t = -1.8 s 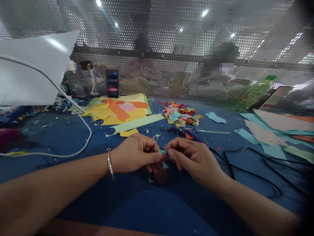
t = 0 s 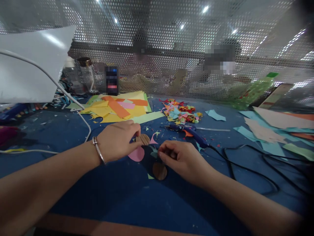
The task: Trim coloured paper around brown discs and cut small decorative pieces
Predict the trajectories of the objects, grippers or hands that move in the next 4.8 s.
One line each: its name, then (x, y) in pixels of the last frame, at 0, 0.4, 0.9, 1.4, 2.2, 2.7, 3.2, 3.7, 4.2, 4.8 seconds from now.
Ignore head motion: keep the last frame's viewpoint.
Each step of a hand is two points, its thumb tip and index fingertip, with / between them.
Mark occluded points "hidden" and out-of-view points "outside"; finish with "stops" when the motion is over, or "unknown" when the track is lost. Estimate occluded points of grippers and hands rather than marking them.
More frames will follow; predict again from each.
pink paper circle: (136, 154) (138, 155) (138, 154) (142, 146) (159, 144) (160, 145) (160, 147) (161, 147) (161, 149) (161, 150)
left hand: (142, 142)/(137, 138) (140, 153)/(140, 147) (139, 156)/(141, 150) (148, 144)/(148, 143) (162, 143)/(165, 144) (164, 149)/(164, 150) (162, 148)/(162, 151) (159, 148)/(158, 152) (161, 152)/(160, 154) (155, 156)/(155, 153)
right hand: (161, 154)/(161, 160) (160, 154)/(159, 159) (162, 153)/(163, 159) (170, 146)/(169, 151) (168, 148)/(166, 151) (165, 147)/(166, 152) (165, 146)/(166, 144) (166, 147)/(167, 153) (167, 151)/(166, 156) (167, 154)/(167, 158)

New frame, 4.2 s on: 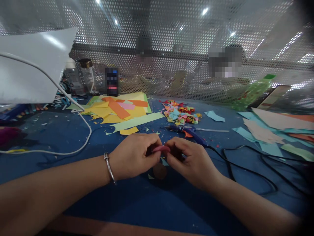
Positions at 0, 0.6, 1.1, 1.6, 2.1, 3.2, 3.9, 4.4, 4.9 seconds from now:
pink paper circle: (161, 149) (161, 150) (158, 155) (157, 135) (162, 140) (160, 142) (164, 142) (164, 145) (164, 146)
left hand: (161, 152)/(160, 154) (156, 156)/(156, 154) (162, 161)/(150, 163) (160, 135)/(158, 143) (166, 142)/(162, 146) (169, 139)/(158, 142) (166, 143)/(166, 142) (165, 145)/(164, 145) (164, 147)/(163, 149)
right hand: (167, 152)/(167, 156) (167, 154)/(167, 158) (165, 159)/(168, 165) (170, 150)/(167, 150) (167, 151)/(165, 153) (166, 153)/(163, 153) (169, 148)/(168, 150) (168, 146)/(168, 149) (168, 146)/(168, 152)

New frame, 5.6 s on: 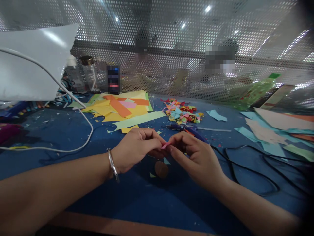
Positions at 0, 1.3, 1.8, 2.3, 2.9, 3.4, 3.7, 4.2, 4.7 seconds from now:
pink paper circle: (165, 146) (167, 148) (160, 137) (157, 129) (153, 127) (156, 131) (157, 131) (156, 130) (160, 135)
dark scissors: hidden hidden (176, 155) (173, 151) (175, 146) (178, 144) (179, 145) (178, 148) (176, 153)
left hand: (165, 145)/(166, 147) (174, 149)/(166, 154) (168, 136)/(160, 144) (163, 127)/(157, 137) (160, 126)/(153, 132) (162, 129)/(158, 135) (163, 132)/(158, 137) (160, 129)/(155, 140) (165, 135)/(157, 146)
right hand: (170, 146)/(168, 149) (170, 146)/(171, 153) (175, 142)/(175, 147) (176, 157)/(181, 159) (175, 150)/(181, 155) (178, 148)/(180, 152) (178, 150)/(180, 153) (178, 153)/(181, 157) (175, 157)/(177, 158)

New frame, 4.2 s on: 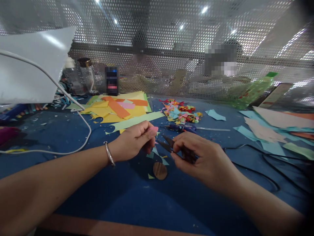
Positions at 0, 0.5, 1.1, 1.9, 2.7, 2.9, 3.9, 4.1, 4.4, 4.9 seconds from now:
small light blue paper piece: (155, 151) (155, 151) (155, 151) (155, 151) (155, 151) (155, 151) (155, 151) (155, 151) (155, 151) (150, 155)
pink paper circle: (154, 130) (157, 136) (161, 149) (164, 147) (166, 145) (163, 147) (164, 146) (160, 149) (154, 136) (151, 133)
dark scissors: (176, 148) (174, 154) (173, 155) (172, 158) stops
left hand: (158, 129)/(153, 140) (163, 136)/(155, 147) (165, 151)/(159, 157) (167, 156)/(162, 155) (164, 144)/(163, 144) (165, 144)/(163, 145) (165, 150)/(164, 145) (161, 150)/(164, 148) (156, 134)/(156, 134) (154, 131)/(153, 131)
right hand: (176, 154)/(179, 158) (173, 157)/(175, 158) (168, 151)/(167, 158) (169, 148)/(169, 156) (170, 146)/(171, 153) (170, 149)/(168, 155) (172, 146)/(169, 152) (170, 147)/(168, 150) (163, 150)/(163, 153) (156, 156)/(156, 160)

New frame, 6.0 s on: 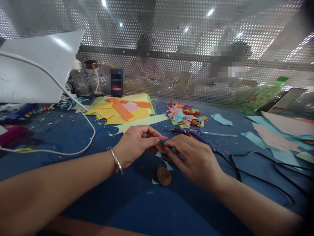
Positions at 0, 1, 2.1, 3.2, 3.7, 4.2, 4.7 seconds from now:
small light blue paper piece: (163, 142) (166, 144) (163, 139) (163, 139) (168, 149) (165, 143) (160, 134)
pink paper circle: (162, 140) (166, 140) (168, 141) (167, 144) (170, 145) (167, 138) (161, 130)
left hand: (165, 141)/(163, 140) (169, 139)/(166, 131) (168, 146)/(165, 136) (161, 146)/(168, 139) (167, 149)/(171, 142) (162, 142)/(170, 139) (156, 133)/(162, 130)
right hand: (168, 148)/(165, 151) (170, 143)/(172, 149) (174, 140)/(172, 149) (174, 146)/(175, 152) (178, 144)/(178, 151) (192, 134)/(195, 139) (199, 144)/(203, 141)

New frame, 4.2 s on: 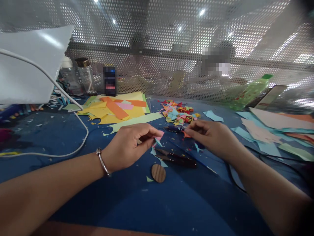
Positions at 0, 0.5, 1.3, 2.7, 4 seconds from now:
small light blue paper piece: (158, 141) (153, 132) (148, 125) (151, 128) (151, 128)
pink paper circle: (159, 136) (153, 128) (148, 119) (152, 121) (152, 120)
blue hot glue gun: (185, 131) (188, 133) (209, 108) (196, 127) (198, 127)
left hand: (155, 140)/(162, 137) (149, 132)/(155, 128) (143, 126)/(149, 118) (147, 129)/(153, 122) (147, 129)/(153, 122)
right hand: (184, 131)/(187, 136) (191, 140)/(195, 138) (204, 115)/(205, 123) (181, 139)/(187, 150) (182, 140)/(190, 150)

